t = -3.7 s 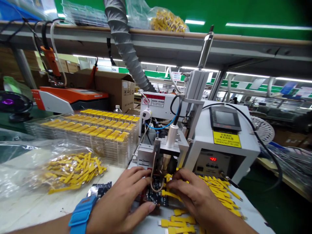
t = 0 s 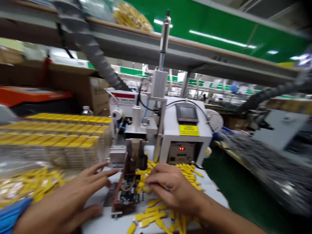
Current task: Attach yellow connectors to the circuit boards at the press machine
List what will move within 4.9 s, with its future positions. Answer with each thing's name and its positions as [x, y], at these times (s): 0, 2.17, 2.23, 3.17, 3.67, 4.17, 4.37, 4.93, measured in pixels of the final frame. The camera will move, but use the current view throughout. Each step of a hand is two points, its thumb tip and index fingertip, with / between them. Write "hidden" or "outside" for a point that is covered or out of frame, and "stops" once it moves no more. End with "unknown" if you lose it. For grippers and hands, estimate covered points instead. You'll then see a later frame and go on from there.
black circuit board: [127, 192] [127, 192] [127, 192] [125, 187] [129, 185] [128, 184] stops
yellow connector cable: hidden [120, 219] [120, 218] [135, 188] [141, 178] stops
left hand: [99, 208]/[113, 179] [109, 210]/[108, 221] [109, 208]/[110, 218] [113, 206]/[114, 205] [117, 196]/[130, 180] [118, 201]/[136, 182] [118, 200]/[136, 183] [117, 198]/[137, 181]

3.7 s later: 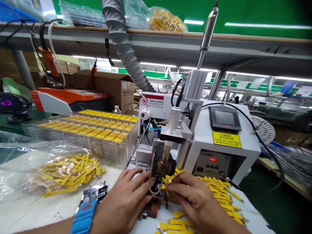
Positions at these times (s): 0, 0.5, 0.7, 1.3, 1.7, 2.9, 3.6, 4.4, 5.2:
left hand: [146, 194]/[158, 182] [147, 200]/[164, 186] [148, 199]/[165, 186] [147, 197]/[167, 185] [152, 197]/[165, 191] [152, 195]/[165, 192] [151, 197]/[166, 191] [150, 195]/[157, 177] [150, 195]/[160, 179]

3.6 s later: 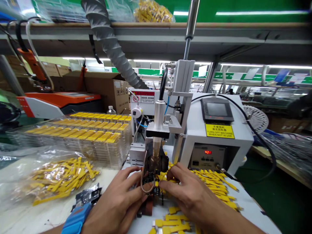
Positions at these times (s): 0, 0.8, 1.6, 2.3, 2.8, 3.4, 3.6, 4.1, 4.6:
black circuit board: [152, 182] [150, 183] [150, 187] [149, 187] [150, 184] [150, 183] [150, 185] [149, 194] [149, 195]
yellow connector cable: [163, 177] [162, 178] [163, 179] [162, 178] [162, 180] [162, 179] [166, 185] [166, 193] [166, 194]
left hand: [144, 196]/[159, 189] [143, 194]/[150, 175] [143, 194]/[152, 176] [142, 197]/[149, 177] [143, 196]/[149, 178] [145, 194]/[155, 188] [143, 194]/[153, 183] [144, 204]/[149, 179] [143, 209]/[148, 180]
right hand: [173, 186]/[159, 186] [172, 187]/[159, 187] [172, 186]/[160, 187] [173, 188]/[160, 187] [173, 188]/[158, 186] [175, 186]/[158, 186] [182, 180]/[169, 177] [181, 175]/[178, 179] [183, 173]/[181, 178]

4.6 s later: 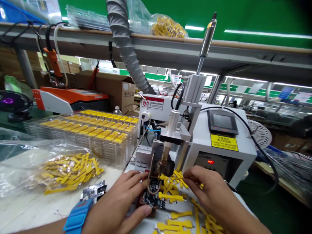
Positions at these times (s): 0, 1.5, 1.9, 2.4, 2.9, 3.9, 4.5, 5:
black circuit board: [154, 196] [154, 195] [153, 195] [154, 195] [154, 195] [154, 195] [155, 196] [154, 208]
yellow connector cable: [171, 197] [168, 197] [168, 197] [168, 197] [167, 196] [168, 197] [168, 196] [166, 208]
yellow connector cable: [192, 179] [167, 179] [166, 179] [168, 179] [168, 180] [166, 179] [167, 187] [163, 197]
left hand: [148, 209]/[154, 182] [148, 206]/[156, 182] [148, 206]/[156, 183] [148, 207]/[156, 183] [147, 207]/[155, 183] [149, 208]/[155, 181] [150, 210]/[153, 181] [130, 179]/[133, 176]
right hand: [187, 179]/[184, 183] [176, 192]/[163, 189] [175, 192]/[163, 188] [172, 193]/[164, 189] [175, 192]/[164, 190] [174, 191]/[163, 191] [167, 187]/[164, 190] [171, 198]/[164, 200]

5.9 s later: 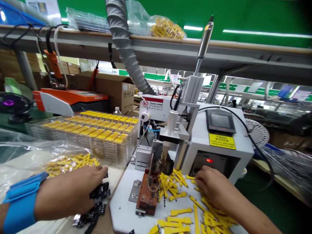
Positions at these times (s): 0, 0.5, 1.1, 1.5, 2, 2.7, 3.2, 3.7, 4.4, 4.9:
black circuit board: [100, 190] [137, 185] [148, 195] [155, 195] [155, 194] [156, 187] stops
yellow connector cable: hidden hidden [186, 181] [166, 181] stops
left hand: [87, 195]/[108, 174] [125, 191]/[138, 174] [146, 208]/[155, 184] [147, 206]/[156, 185] [150, 200]/[156, 181] [151, 193]/[160, 181] [152, 196]/[160, 186] [152, 193]/[163, 192] [150, 194]/[162, 187] [151, 194]/[158, 179]
right hand: [199, 179]/[199, 187] [191, 178]/[191, 183] [185, 184]/[177, 186] [172, 189]/[161, 188] [174, 189]/[163, 187] [178, 191]/[163, 188] [175, 192]/[162, 188] [178, 191]/[161, 186] stops

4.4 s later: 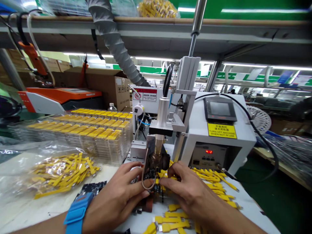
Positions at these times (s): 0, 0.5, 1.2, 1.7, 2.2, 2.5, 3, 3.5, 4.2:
black circuit board: [153, 181] [151, 181] [151, 182] [151, 182] [151, 181] [151, 180] [152, 181] [149, 190] [148, 190]
yellow connector cable: [163, 175] [162, 175] [163, 175] [163, 176] [162, 175] [163, 175] [168, 183] [168, 191] [167, 191]
left hand: [145, 191]/[158, 183] [146, 191]/[153, 175] [146, 192]/[153, 177] [146, 192]/[151, 177] [144, 191]/[154, 184] [146, 191]/[158, 184] [145, 191]/[151, 172] [143, 202]/[150, 182] [140, 201]/[149, 182]
right hand: [176, 187]/[159, 183] [176, 186]/[159, 182] [177, 186]/[159, 183] [174, 186]/[160, 184] [175, 186]/[160, 183] [175, 185]/[159, 183] [182, 186]/[179, 190] [178, 195]/[180, 201] [183, 179]/[182, 184]

